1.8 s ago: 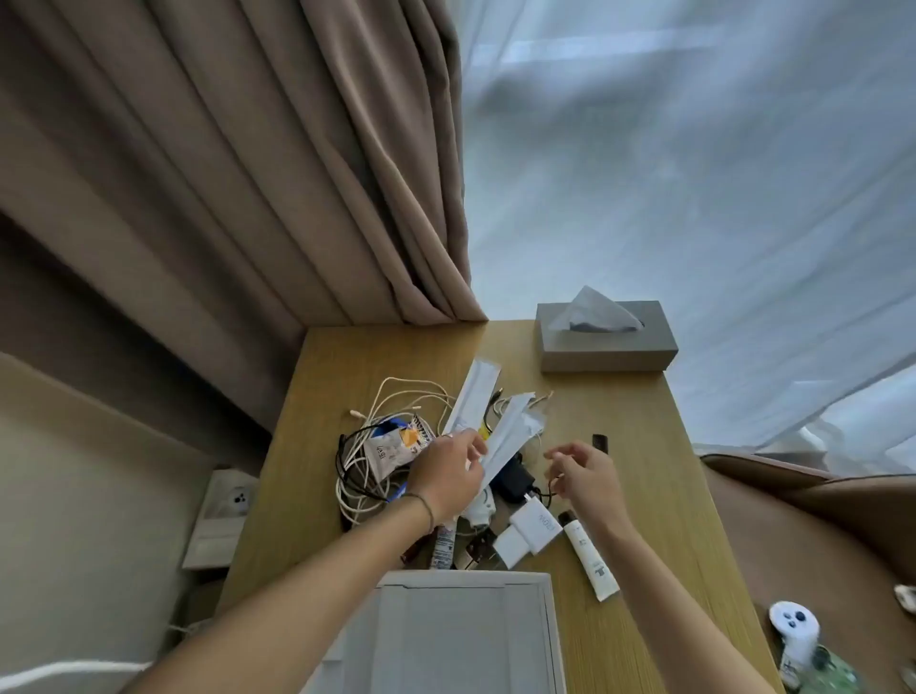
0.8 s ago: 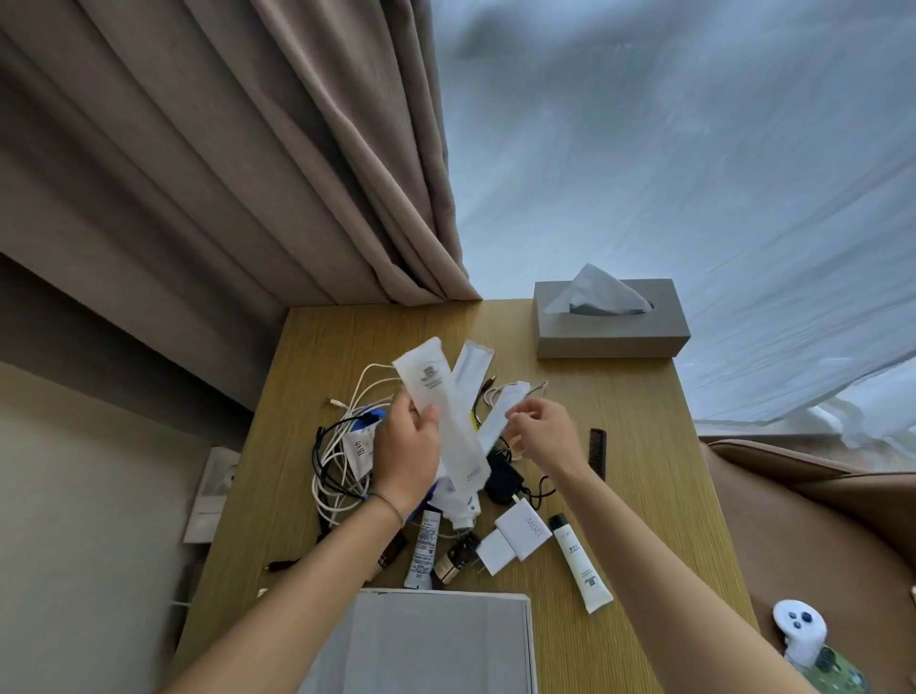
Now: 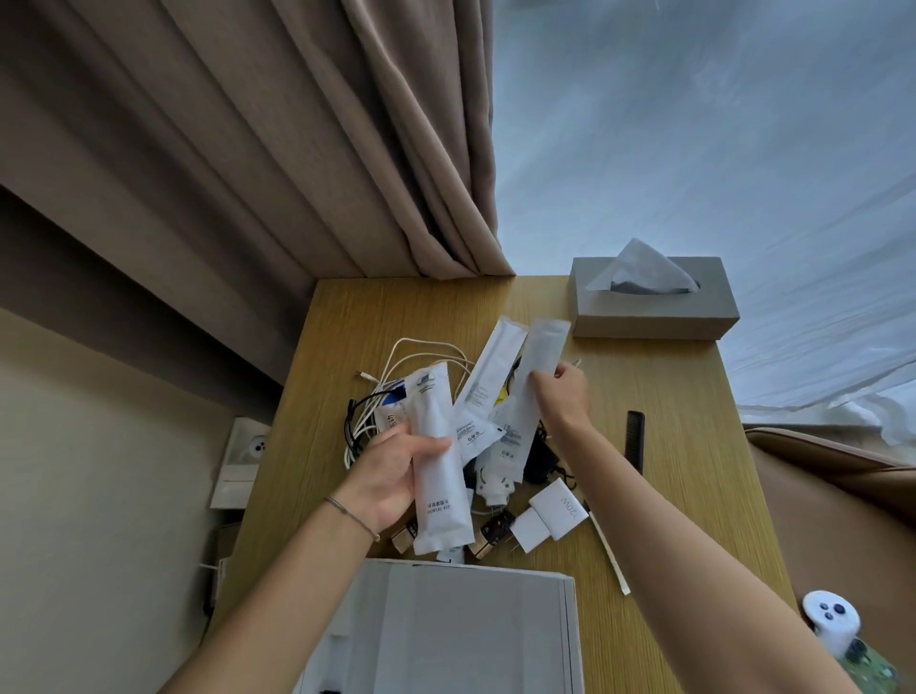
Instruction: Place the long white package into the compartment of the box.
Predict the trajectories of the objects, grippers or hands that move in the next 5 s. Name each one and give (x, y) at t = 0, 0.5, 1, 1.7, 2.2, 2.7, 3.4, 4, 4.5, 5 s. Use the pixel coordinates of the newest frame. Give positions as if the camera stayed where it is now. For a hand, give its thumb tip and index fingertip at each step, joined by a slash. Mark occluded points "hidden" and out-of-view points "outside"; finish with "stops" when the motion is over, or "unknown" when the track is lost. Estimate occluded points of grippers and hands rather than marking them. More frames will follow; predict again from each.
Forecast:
long white dental kit package: (437, 458) (396, 503) (319, 596) (249, 684) outside outside (475, 687) outside outside outside
long white flat package: (525, 399) (537, 401) (458, 578) (447, 653) (443, 658) (440, 668) (435, 682) stops
left hand: (453, 446)/(456, 420) (410, 472)/(421, 463) (335, 568)/(350, 558) (263, 656)/(283, 624) (292, 692)/(310, 664) outside/(393, 671) (482, 681)/(475, 663) (482, 689)/(467, 627) (457, 576)/(467, 542) (444, 498)/(453, 473)
right hand: (531, 377)/(527, 379) (533, 377)/(533, 368) (451, 566)/(462, 533) (443, 666)/(445, 634) (439, 653)/(451, 663) (476, 629)/(479, 653) (522, 646)/(511, 667) (541, 626)/(527, 639) (542, 514)/(525, 520) (523, 434)/(532, 411)

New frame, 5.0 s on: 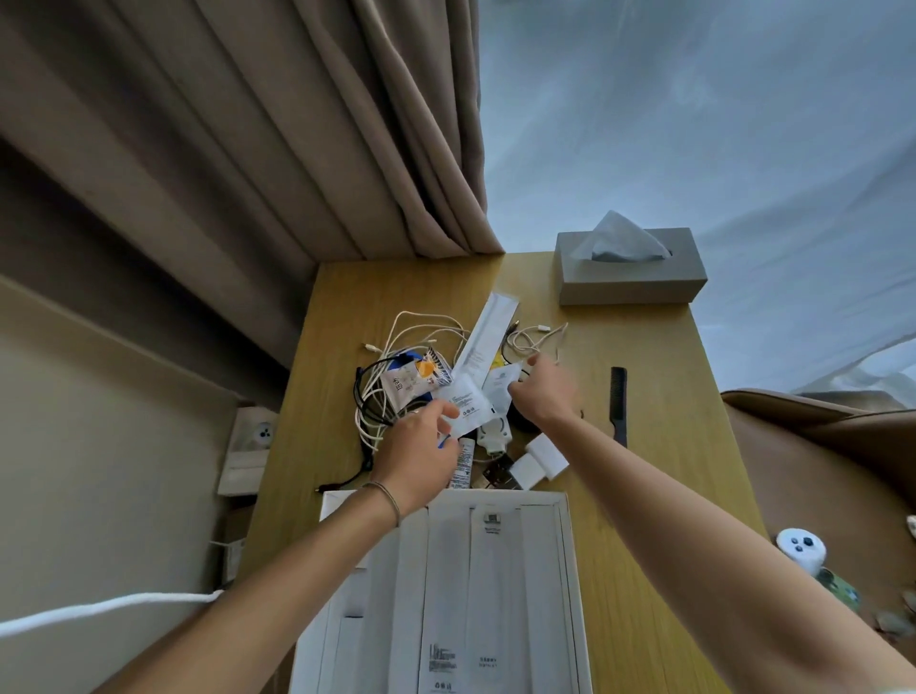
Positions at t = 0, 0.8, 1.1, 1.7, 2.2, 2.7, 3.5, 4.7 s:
small white sachet with logo: (501, 386) (514, 375) (524, 382) (535, 414) (510, 508) (489, 601) (505, 628) (514, 635)
small white sachet with text: (465, 403) (465, 419) (462, 428) (458, 423) (427, 432) (393, 483) (430, 585) (458, 627)
left hand: (451, 433)/(458, 413) (443, 410)/(472, 382) (455, 413)/(484, 397) (454, 409)/(466, 401) (419, 443)/(412, 440) (383, 500)/(371, 485) (426, 599)/(432, 551) (466, 577)/(459, 547)
right hand: (518, 385)/(525, 366) (530, 366)/(540, 373) (543, 373)/(544, 362) (535, 420)/(531, 401) (502, 530)/(517, 484) (483, 597)/(478, 568) (508, 615)/(501, 589) (499, 561)/(487, 549)

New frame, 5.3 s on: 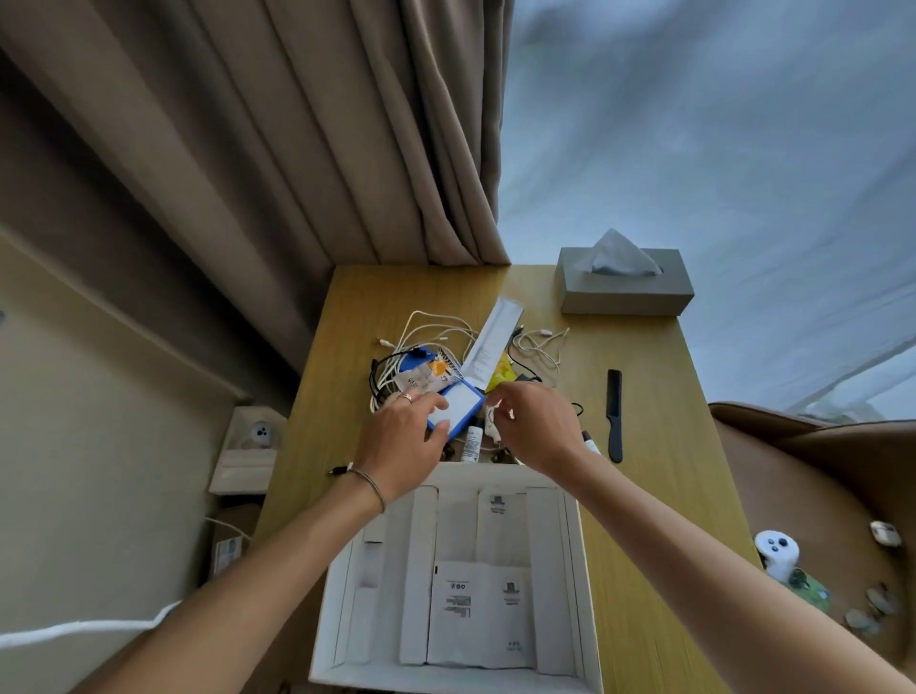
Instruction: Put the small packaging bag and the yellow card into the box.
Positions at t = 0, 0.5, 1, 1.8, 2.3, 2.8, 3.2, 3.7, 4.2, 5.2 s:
long white narrow package: (491, 342) (491, 342) (494, 332) (478, 347) (502, 385) (534, 409) (510, 513) (466, 557) (453, 569) (453, 594)
snack packet with orange patch: (426, 375) (426, 375) (426, 375) (436, 374) (439, 363) (439, 402) (424, 461) (407, 492) (414, 506) (489, 521)
left hand: (444, 416)/(445, 403) (426, 377)/(432, 363) (420, 378)/(428, 366) (439, 386)/(429, 357) (447, 377)/(434, 351) (466, 403)/(420, 359) (447, 440)/(415, 432) (419, 466)/(398, 478) (422, 483)/(406, 487) (494, 525)/(490, 511)
right hand: (502, 405)/(487, 400) (498, 362)/(495, 338) (470, 363)/(499, 317) (477, 370)/(475, 346) (486, 411)/(473, 367) (517, 421)/(510, 409) (505, 511)/(497, 499) (470, 568)/(469, 562) (455, 567)/(463, 580) (545, 512)/(539, 521)

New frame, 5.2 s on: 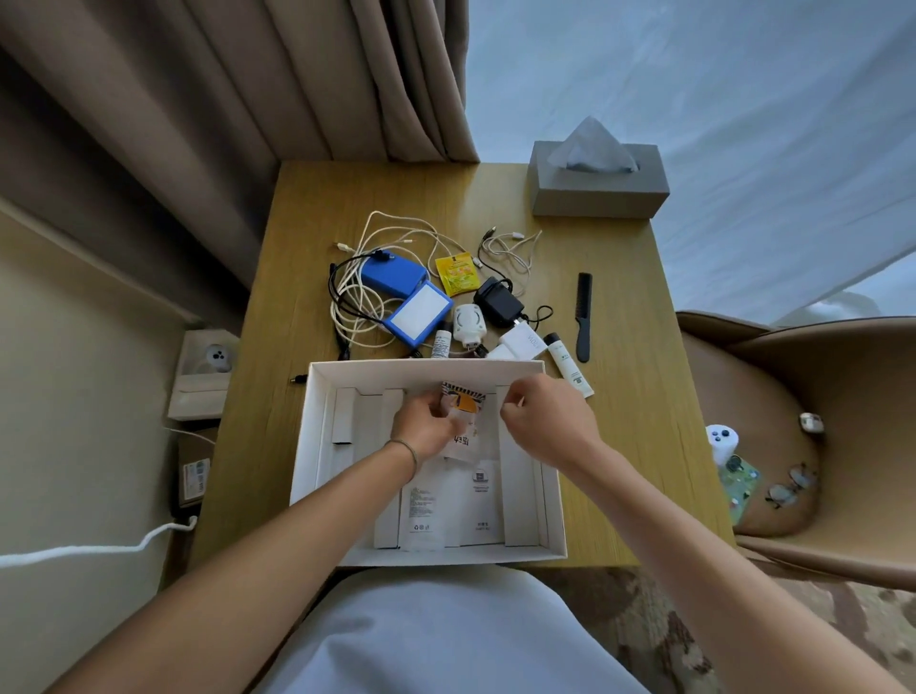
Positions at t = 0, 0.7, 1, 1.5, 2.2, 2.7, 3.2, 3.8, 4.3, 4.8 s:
yellow card packet: (457, 273) (457, 273) (457, 273) (457, 273) (446, 273) (472, 261) (504, 271) (499, 295) (487, 358) (471, 480)
small printed tube with black cap: (441, 342) (441, 342) (441, 342) (441, 342) (441, 342) (441, 342) (434, 363) (446, 321) (425, 303) (412, 350)
left hand: (464, 422)/(460, 409) (471, 406)/(457, 404) (465, 355)/(453, 354) (409, 305)/(414, 287) (399, 300)/(412, 290) (433, 323)/(458, 319) (445, 335)/(457, 335) (418, 302)/(428, 292) (410, 316)/(403, 303) (413, 362)/(399, 373)
right hand: (515, 402)/(509, 411) (514, 363)/(504, 373) (493, 309)/(484, 305) (472, 264)/(459, 261) (453, 286)/(447, 241) (475, 262)/(473, 257) (494, 262)/(499, 267) (486, 300)/(492, 256) (479, 341)/(483, 329) (462, 457)/(449, 458)

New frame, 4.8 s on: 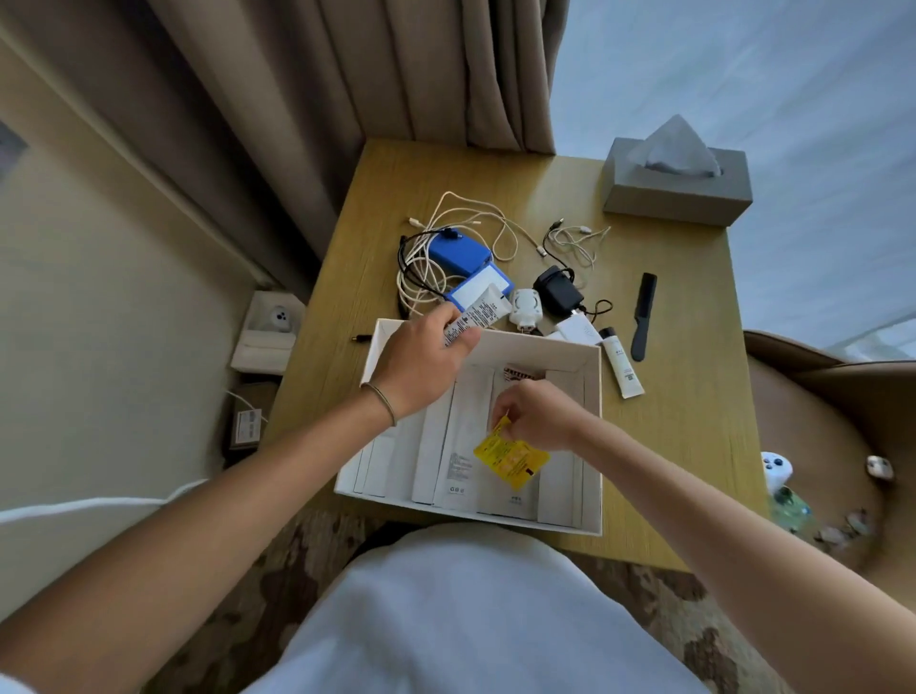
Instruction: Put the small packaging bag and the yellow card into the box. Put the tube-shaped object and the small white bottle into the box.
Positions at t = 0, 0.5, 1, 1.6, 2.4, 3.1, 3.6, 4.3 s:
yellow card packet: (511, 454) (512, 493) stops
small printed tube with black cap: (474, 318) (464, 395) (481, 405) stops
white tube with black cap: (621, 363) (621, 363) (621, 363) (621, 363) (621, 363) (626, 334) (625, 319) (622, 334)
left hand: (477, 325)/(461, 336) (473, 391)/(456, 413) (494, 403)/(475, 412) (499, 387)/(501, 390) (546, 307)/(554, 303) (523, 299)/(529, 299) (561, 344)/(556, 317) (560, 323)/(563, 307)
right hand: (507, 429)/(493, 428) (508, 457)/(496, 466) (536, 414)/(522, 418) (548, 374)/(531, 378) (636, 353)/(636, 334) (617, 338)/(632, 333) (614, 325)/(625, 306) (617, 299)/(618, 304)

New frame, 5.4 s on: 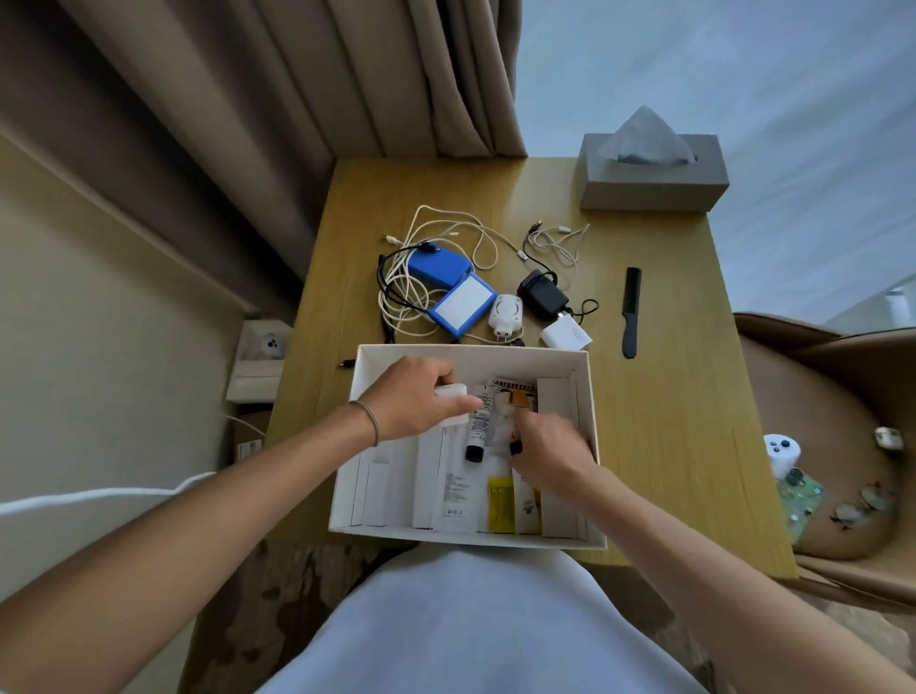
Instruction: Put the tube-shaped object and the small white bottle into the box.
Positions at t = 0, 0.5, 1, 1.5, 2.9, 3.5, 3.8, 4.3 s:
small white charger block: (452, 401) (418, 395) hidden hidden (412, 401) stops
large white charger block: (565, 335) (565, 335) (565, 335) (565, 335) (588, 302) (572, 321) (532, 346) (441, 435)
rounded white plug device: (505, 315) (505, 315) (505, 315) (505, 315) (515, 317) (528, 285) (488, 275) (393, 327)
left hand: (480, 400)/(447, 400) (412, 403)/(407, 374) (426, 395)/(413, 394) (483, 338)/(476, 347) (521, 306)/(510, 293) (540, 285)/(524, 273) (502, 255)/(486, 269) (400, 319)/(392, 320)
right hand: (523, 447)/(516, 435) (518, 436)/(502, 429) (516, 419)/(496, 412) (561, 301)/(547, 287) (595, 281)/(574, 283) (560, 321)/(554, 300) (515, 338)/(492, 316) (431, 423)/(440, 409)

